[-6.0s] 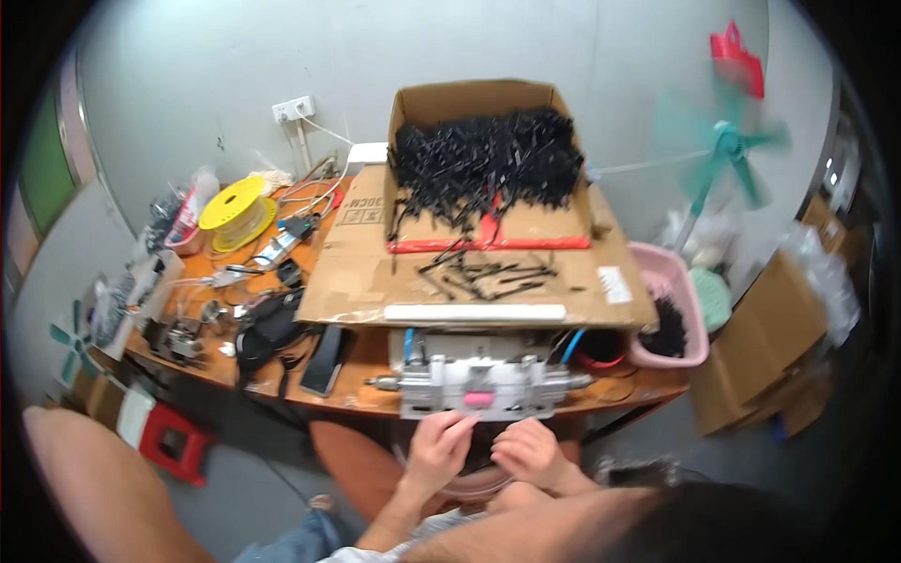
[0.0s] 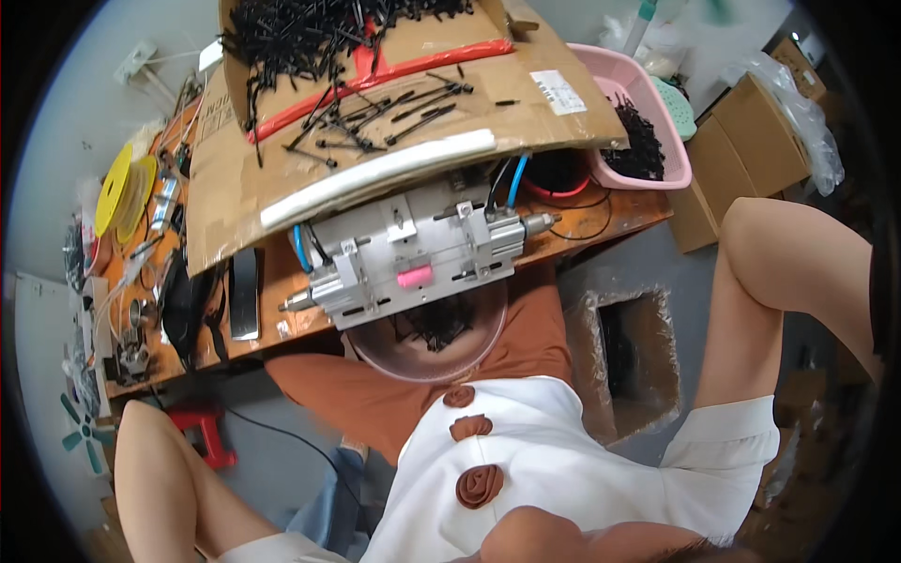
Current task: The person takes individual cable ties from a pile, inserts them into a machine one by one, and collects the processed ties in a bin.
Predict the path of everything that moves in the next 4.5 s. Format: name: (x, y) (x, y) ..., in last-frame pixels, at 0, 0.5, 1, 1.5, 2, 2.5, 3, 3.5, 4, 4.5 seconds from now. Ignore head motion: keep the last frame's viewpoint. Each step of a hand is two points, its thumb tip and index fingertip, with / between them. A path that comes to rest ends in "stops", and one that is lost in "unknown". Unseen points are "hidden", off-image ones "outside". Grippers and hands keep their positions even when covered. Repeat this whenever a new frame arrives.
black cable tie: (448, 80) (448, 80) (448, 80) (442, 89) (477, 80) hidden hidden hidden hidden hidden
small bunch of black tie offcuts: hidden hidden hidden hidden hidden (420, 117) (426, 110) (433, 131) (501, 117) (620, 109)

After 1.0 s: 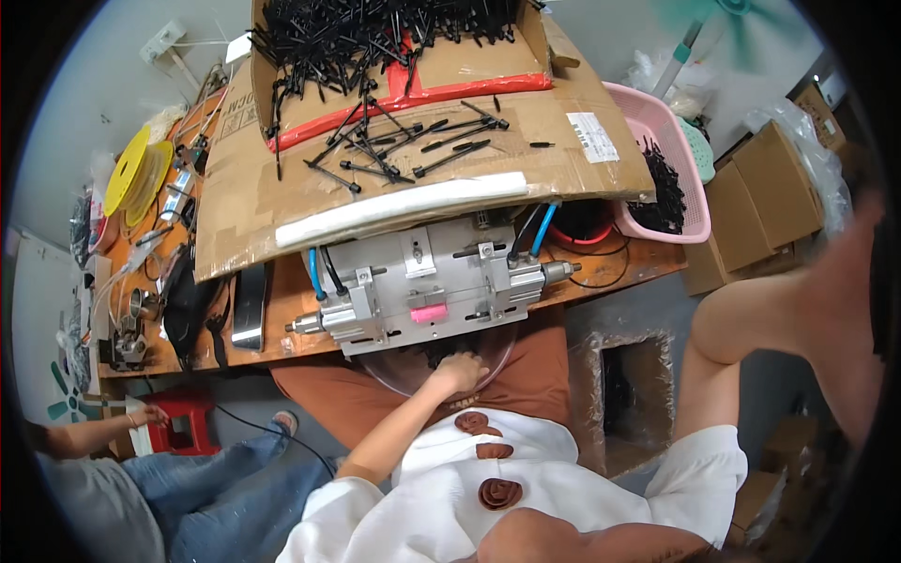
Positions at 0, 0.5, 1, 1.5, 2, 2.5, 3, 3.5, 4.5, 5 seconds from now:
black cable tie: (483, 115) (482, 111) (519, 105) hidden hidden hidden hidden hidden hidden hidden
small bunch of black tie offcuts: hidden hidden hidden (457, 138) (464, 132) (469, 156) (541, 150) (657, 151) hidden hidden
left hand: (489, 371)/(476, 366) (478, 400)/(478, 383) (368, 118)/(377, 110) (339, 187)/(346, 175) (288, 229)/(293, 216) (281, 243)/(286, 228) (267, 250)/(270, 237) (260, 238)/(263, 226) (276, 115)/(280, 101) (313, 114)/(307, 87)

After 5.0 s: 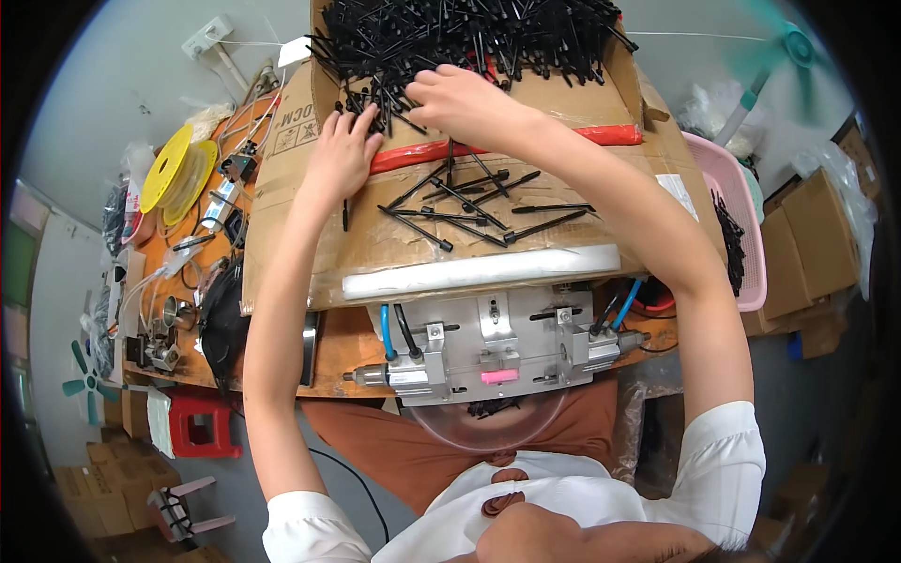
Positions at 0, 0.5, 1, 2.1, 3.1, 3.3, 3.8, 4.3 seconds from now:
bunch of black cable ties: hidden hidden hidden hidden (442, 95) (434, 152) (523, 170) (556, 221)
left hand: (374, 136)/(367, 104) (380, 180)/(380, 141) (333, 223)/(354, 192) (370, 258)/(376, 210) (361, 217)/(368, 193) (388, 155)/(398, 145) (379, 184)/(384, 173) (495, 290)/(493, 267)
right hand: (441, 120)/(432, 118) (470, 148)/(465, 149) (360, 155)/(364, 130) (465, 151)/(471, 143) (419, 118)/(439, 115) (440, 171)/(465, 157) (513, 146)/(499, 164) (546, 219)/(533, 215)

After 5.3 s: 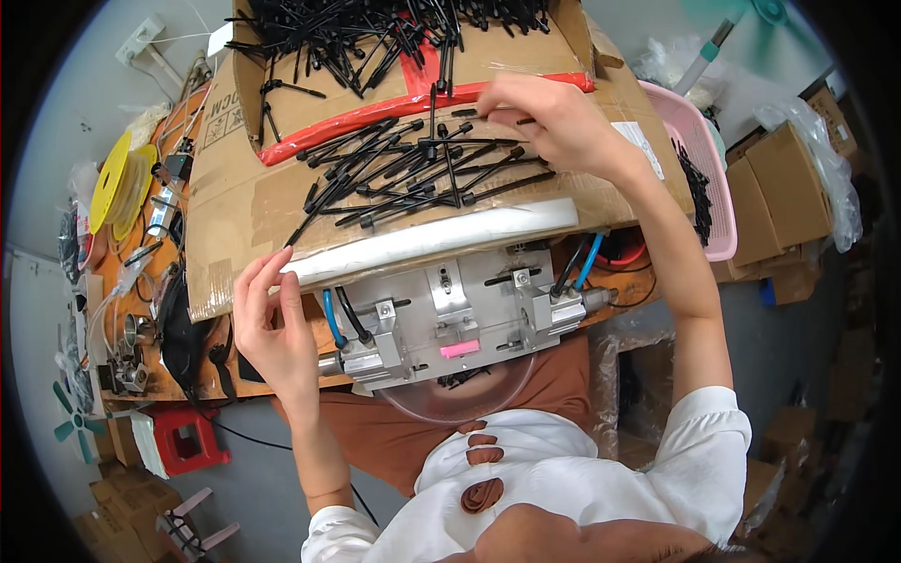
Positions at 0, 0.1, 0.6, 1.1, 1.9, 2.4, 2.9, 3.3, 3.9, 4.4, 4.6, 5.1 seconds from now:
black cable tie: hidden hidden hidden hidden hidden hidden hidden (438, 331) (455, 321) (462, 359) hidden hidden
black cable tie: hidden hidden hidden hidden hidden hidden hidden hidden (675, 209) (469, 333) (458, 333) (457, 336)
left hand: (287, 273)/(286, 249) (285, 269)/(285, 246) (368, 212)/(372, 192) (367, 229)/(373, 213) (339, 230)/(341, 216) (332, 228)/(332, 215) (316, 267)/(331, 229) (449, 394)/(446, 355) (463, 381)/(462, 338) (439, 407)/(426, 363) (435, 407)/(422, 363) (415, 387)/(400, 340)
right hand: (495, 124)/(482, 114) (495, 128)/(489, 108) (524, 110)/(525, 123) (501, 99)/(511, 83) (584, 128)/(588, 106) (509, 117)/(513, 110) (479, 151)/(478, 140) (555, 76)/(540, 66) (675, 273)/(672, 235) (477, 389)/(474, 346) (468, 386)/(459, 343) (476, 385)/(463, 341)

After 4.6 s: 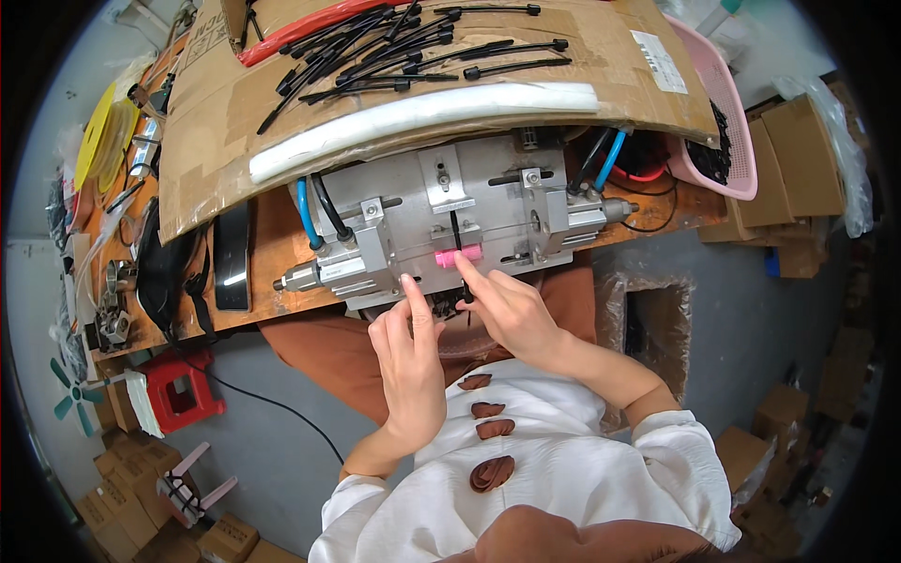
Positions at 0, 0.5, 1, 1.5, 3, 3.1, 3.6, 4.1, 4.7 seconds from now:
black cable tie: hidden hidden (370, 85) (392, 75) (454, 233) (458, 235) (455, 233) hidden hidden
black cable tie: hidden hidden hidden outside (615, 55) (627, 62) (625, 115) (462, 246) (456, 238)
black cable tie: hidden hidden hidden hidden (329, 112) (329, 112) (329, 112) (335, 86) (352, 117)
left hand: (430, 333)/(414, 275) (406, 306)/(389, 243) (355, 87)/(356, 72) (398, 92)/(375, 74) (466, 311)/(465, 257) (463, 310)/(462, 256) (464, 304)/(463, 251) (320, 114)/(310, 66) (383, 125)/(331, 116)
right hand: (468, 310)/(459, 254) (478, 305)/(464, 247) (397, 11)/(391, 9) outside (658, 105)/(635, 78) (663, 119)/(643, 90) (608, 202)/(618, 166) (478, 317)/(474, 262) (475, 297)/(466, 240)

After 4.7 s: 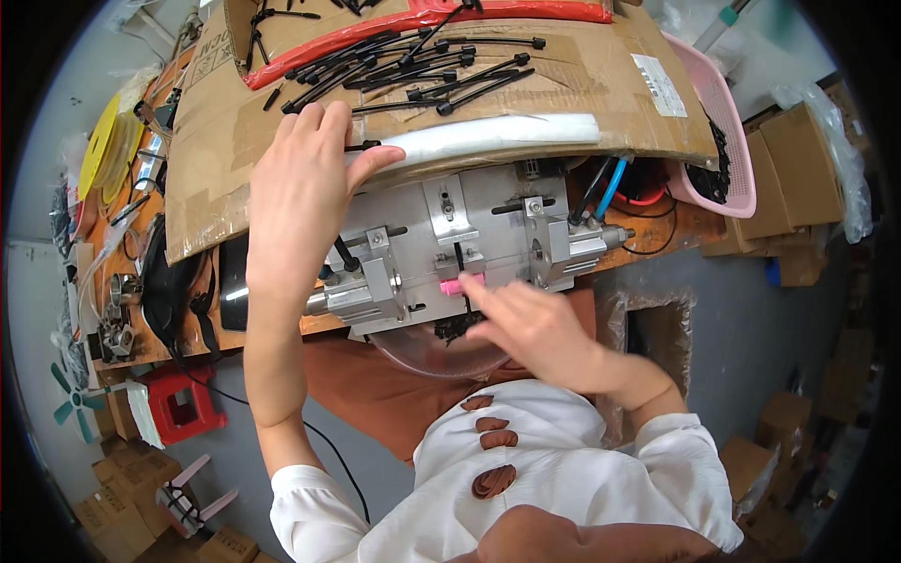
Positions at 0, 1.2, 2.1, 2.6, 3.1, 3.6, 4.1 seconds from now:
black cable tie: (359, 145) (459, 259) hidden hidden hidden hidden hidden
black cable tie: (486, 90) (588, 147) (474, 297) hidden hidden hidden hidden
black cable tie: (394, 106) (394, 106) (420, 239) (460, 258) hidden hidden hidden
black cable tie: (465, 82) (465, 82) (465, 82) (559, 78) (461, 266) (461, 261) (458, 278)
black cable tie: hidden hidden hidden (322, 89) (318, 86) (270, 108) (337, 159)
left hand: (389, 151)/(337, 142) (469, 327)/(466, 274) (431, 325)/(426, 264) (466, 331)/(468, 275) (286, 98)/(301, 79) (261, 151)/(272, 104) (381, 210)/(326, 147)
right hand: (479, 320)/(470, 265) (578, 245)/(591, 213) (459, 151)/(456, 115) (549, 139)/(546, 111) (482, 331)/(470, 289) (491, 300)/(469, 259) (355, 170)/(384, 167)

